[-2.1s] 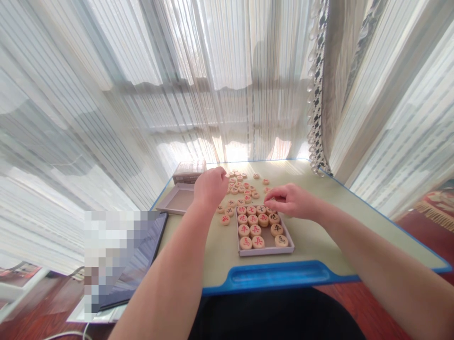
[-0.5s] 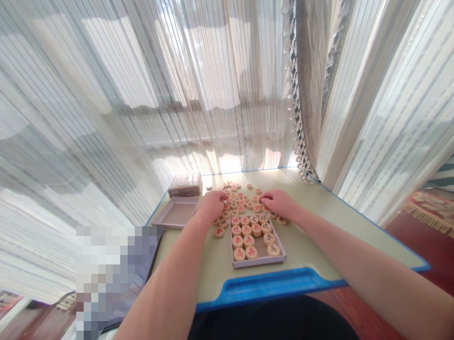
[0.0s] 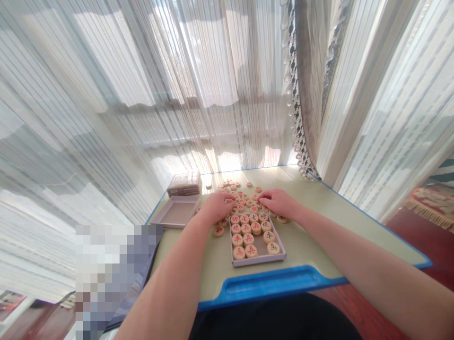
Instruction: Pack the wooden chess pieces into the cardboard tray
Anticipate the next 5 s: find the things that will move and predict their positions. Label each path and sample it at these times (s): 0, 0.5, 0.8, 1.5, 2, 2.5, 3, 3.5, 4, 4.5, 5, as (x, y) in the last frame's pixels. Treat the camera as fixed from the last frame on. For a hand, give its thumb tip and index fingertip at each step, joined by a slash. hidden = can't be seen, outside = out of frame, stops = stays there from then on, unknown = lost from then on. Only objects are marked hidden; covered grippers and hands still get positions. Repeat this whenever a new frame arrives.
left hand: (232, 202)/(235, 200) (227, 195)/(229, 194) (205, 189)/(212, 180) (197, 194)/(205, 183) (197, 192)/(206, 185) (225, 197)/(225, 197) (225, 198)/(224, 202) (223, 199)/(224, 200) (223, 194)/(221, 202) (220, 199)/(219, 196) (213, 197)/(215, 194)
right hand: (261, 200)/(257, 203) (260, 202)/(258, 205) (259, 203)/(255, 205) (210, 191)/(205, 182) (220, 195)/(217, 197) (237, 193)/(226, 191) (233, 199)/(228, 194) (238, 192)/(231, 190) (240, 190)/(235, 190) (243, 190)/(239, 189) (236, 185)/(235, 185)

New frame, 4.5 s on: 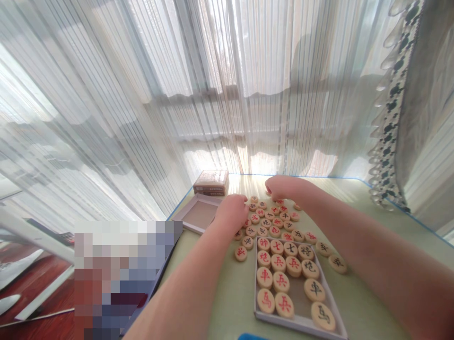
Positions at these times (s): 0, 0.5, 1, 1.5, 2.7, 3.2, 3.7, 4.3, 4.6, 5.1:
left hand: (247, 205)/(246, 201) (240, 202)/(242, 198) (224, 210)/(231, 203) (242, 216)/(240, 218) (234, 217)/(239, 212) (236, 218)/(245, 210) (241, 218)/(245, 212) (239, 222)/(246, 215) (241, 220)/(247, 214) (242, 214)/(247, 215)
right hand: (277, 200)/(272, 197) (269, 193)/(267, 192) (272, 201)/(266, 197) (256, 212)/(248, 208) unknown

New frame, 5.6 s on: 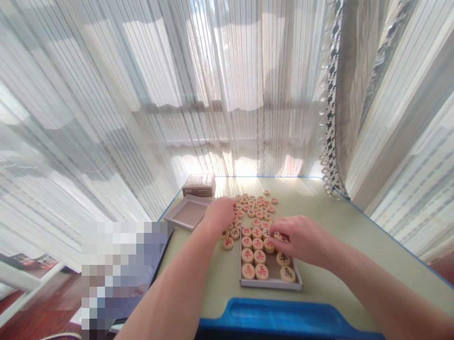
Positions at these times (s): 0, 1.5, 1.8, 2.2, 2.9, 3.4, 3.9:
round wooden chess piece with red character: (269, 244) (271, 244) (271, 244) (271, 243) (275, 213) (320, 203) (320, 203)
left hand: (228, 211)/(235, 210) (228, 209)/(233, 209) (229, 209)/(233, 209) (229, 209)/(234, 210) (229, 207)/(235, 205) (240, 206)/(246, 207) (239, 207)/(245, 208)
right hand: (273, 239)/(275, 242) (271, 244)/(284, 249) (271, 245)/(285, 250) (271, 243)/(284, 250) (283, 213)/(284, 214) (278, 244)/(274, 244) (273, 252)/(276, 249)

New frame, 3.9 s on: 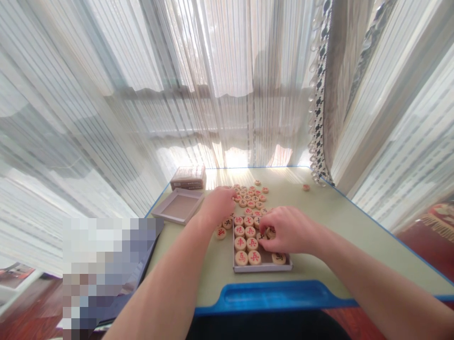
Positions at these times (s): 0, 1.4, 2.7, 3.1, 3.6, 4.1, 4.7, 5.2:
left hand: (230, 198)/(237, 200) (233, 200)/(237, 202) (233, 200)/(237, 201) (227, 197)/(232, 193) (229, 199)/(235, 200) (223, 215)/(226, 213) (227, 212)/(237, 209) (229, 214)/(238, 212)
right hand: (264, 239)/(267, 236) (266, 233)/(263, 236) (281, 240)/(270, 246) (270, 203)/(265, 204) (265, 201)/(259, 201) (269, 206)/(262, 208) (271, 209)/(269, 210) (272, 207)/(271, 209)

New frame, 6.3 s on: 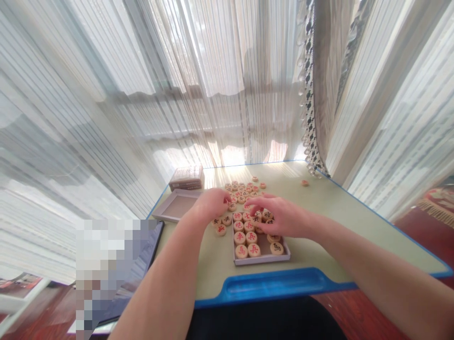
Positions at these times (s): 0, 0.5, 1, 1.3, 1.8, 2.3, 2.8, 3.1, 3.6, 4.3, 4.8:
left hand: (224, 205)/(230, 203) (227, 201)/(228, 206) (227, 196)/(227, 199) (228, 196)/(229, 200) (228, 196)/(228, 201) (227, 197)/(228, 201) (226, 203)/(231, 202) (226, 207)/(234, 204) (228, 204)/(232, 204) (230, 206)/(234, 203) (233, 205)/(234, 206)
right hand: (260, 222)/(246, 207) (261, 223)/(250, 216) (264, 226)/(246, 218) (267, 223)/(250, 219) (265, 223)/(262, 226) (266, 219)/(261, 223) (267, 206)/(264, 209) (267, 205)/(264, 208) (277, 187)/(275, 190) (285, 241)/(277, 236) (276, 242)/(268, 236)

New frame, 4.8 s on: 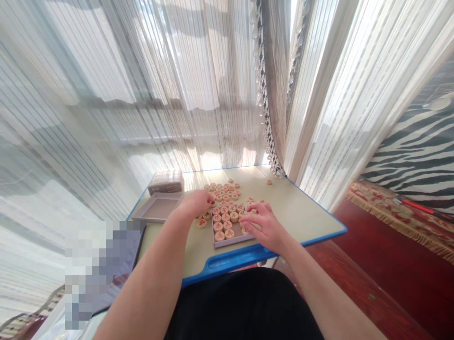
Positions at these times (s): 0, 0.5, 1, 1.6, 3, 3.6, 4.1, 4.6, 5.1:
left hand: (212, 204)/(213, 205) (209, 204)/(213, 205) (210, 204)/(214, 205) (212, 202)/(209, 205) (212, 200)/(212, 196) (212, 217)/(208, 210) (209, 219)/(207, 211) (215, 222)/(214, 212) (227, 236)/(227, 222)
right hand: (245, 226)/(240, 224) (235, 244)/(239, 229) (234, 245)/(240, 232) (240, 226)/(245, 222) (242, 220)/(241, 213) (242, 232)/(242, 215) (248, 219)/(245, 213) (250, 222)/(246, 217) (233, 237)/(223, 232)

